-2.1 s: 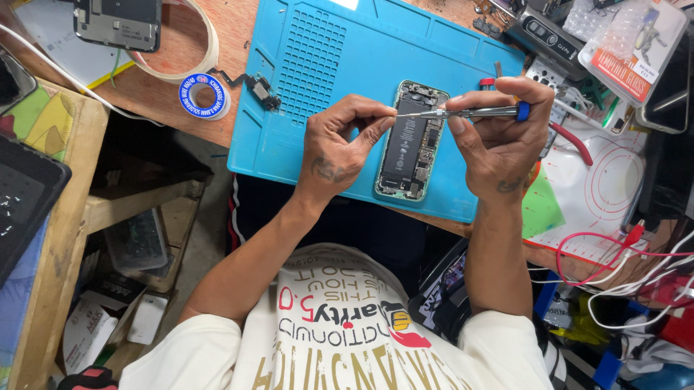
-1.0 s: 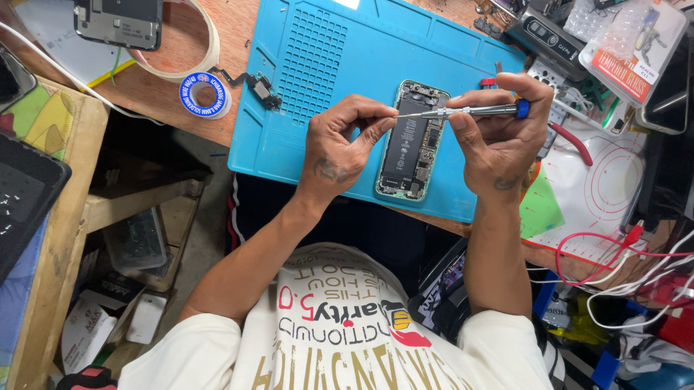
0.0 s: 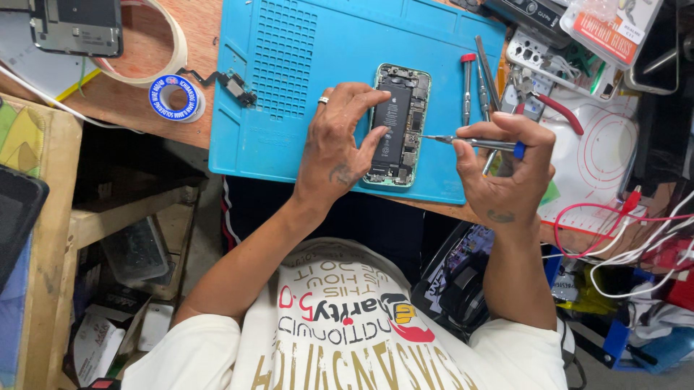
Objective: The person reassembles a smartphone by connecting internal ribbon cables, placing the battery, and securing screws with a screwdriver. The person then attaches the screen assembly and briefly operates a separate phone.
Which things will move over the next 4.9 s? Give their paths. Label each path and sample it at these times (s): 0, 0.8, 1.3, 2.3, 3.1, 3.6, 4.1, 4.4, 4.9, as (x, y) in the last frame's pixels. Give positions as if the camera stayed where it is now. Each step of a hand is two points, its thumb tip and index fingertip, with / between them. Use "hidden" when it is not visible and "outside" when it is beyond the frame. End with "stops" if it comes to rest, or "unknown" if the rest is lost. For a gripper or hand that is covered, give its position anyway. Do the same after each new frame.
blue-capped precision screwdriver: (477, 142) (463, 147) (444, 141) (443, 144) (471, 138) (469, 135) (488, 141) stops
left hand: (384, 131)/(385, 95) (383, 134)/(385, 98) (383, 132)/(386, 97) (384, 133)/(390, 101) (381, 127)/(391, 102) (365, 115)/(384, 104) (364, 119)/(378, 108) (359, 123)/(370, 111) (360, 135)/(371, 122)
right hand: (458, 140)/(502, 122) (441, 140)/(475, 118) (421, 137)/(449, 101) (420, 137)/(443, 124) (462, 142)/(468, 131) (436, 161)/(444, 136) (442, 158)/(452, 135) (443, 156)/(454, 134) (441, 162)/(460, 141)

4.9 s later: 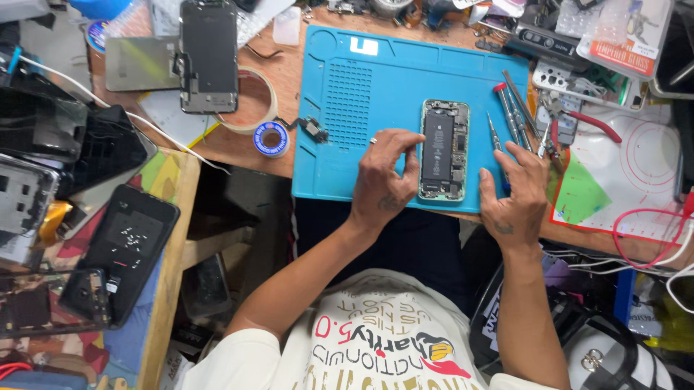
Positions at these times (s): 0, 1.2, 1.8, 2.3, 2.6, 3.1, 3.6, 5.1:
opened green phone body with battery: (444, 151) (444, 151) (444, 151) (463, 126) (477, 120) (479, 114) stops
phone screen assembly: (208, 56) (217, 47) (244, 55) (380, 145) (399, 156) (410, 143) (403, 147) (402, 147)
black earpiece speaker flex cable: (312, 129) (312, 129) (312, 129) (312, 129) (312, 129) (312, 129) (312, 129) (333, 119)
left hand: (412, 152)/(419, 140) (243, 80)/(156, 44) (263, 108)/(175, 68) (383, 183)/(327, 125) (390, 195)/(362, 122) (391, 180)/(381, 108) (311, 139)/(303, 113) (345, 135)/(338, 103)
right hand: (484, 175)/(499, 154) (489, 177)/(504, 157) (404, 207)/(411, 176) (431, 176)/(437, 151) (452, 172)/(458, 140) (421, 180)/(426, 144) (412, 174)/(418, 117) (424, 170)/(414, 108)

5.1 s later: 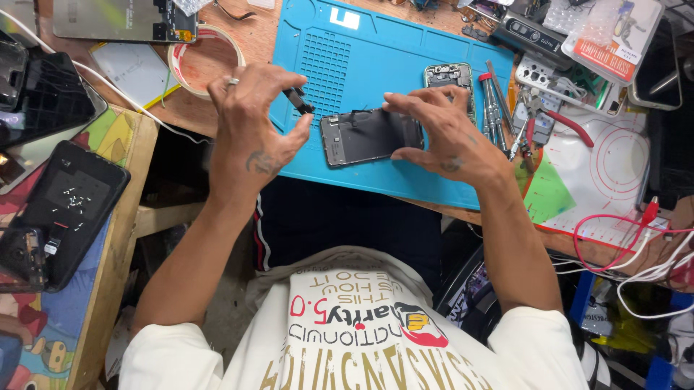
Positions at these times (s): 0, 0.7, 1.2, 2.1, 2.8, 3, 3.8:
black earpiece speaker flex cable: (298, 101) (385, 129) (425, 121) (382, 98) stops
left hand: (310, 119)/(303, 83) (384, 155)/(391, 111) (357, 121)/(353, 101) (344, 135)/(333, 124) (353, 113)/(348, 110) (360, 119)/(354, 104) (355, 118)/(349, 106)
right hand: (394, 163)/(387, 96) (389, 148)/(400, 126) (430, 135)/(445, 119) (401, 99)/(382, 87) (381, 111)/(378, 90) (383, 109)/(378, 89) (387, 113)/(384, 92)

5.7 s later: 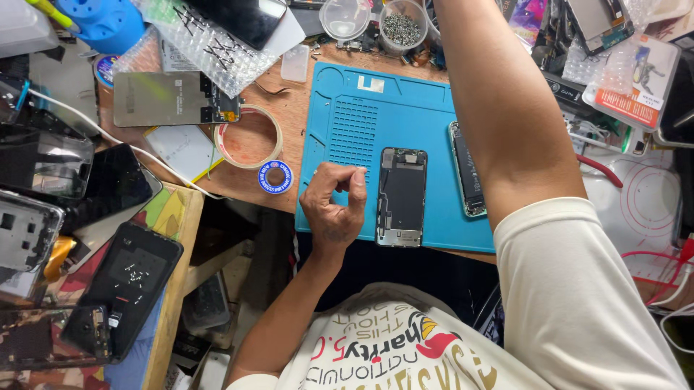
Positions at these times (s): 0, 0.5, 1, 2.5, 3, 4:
large working smartphone: hidden hidden (423, 50) (480, 64) (480, 69) (482, 74)
left hand: (362, 173)/(361, 173) (366, 172)/(362, 176) (375, 171)/(373, 173) (442, 87)/(452, 59) (444, 90)/(453, 62) (446, 94)/(457, 67)

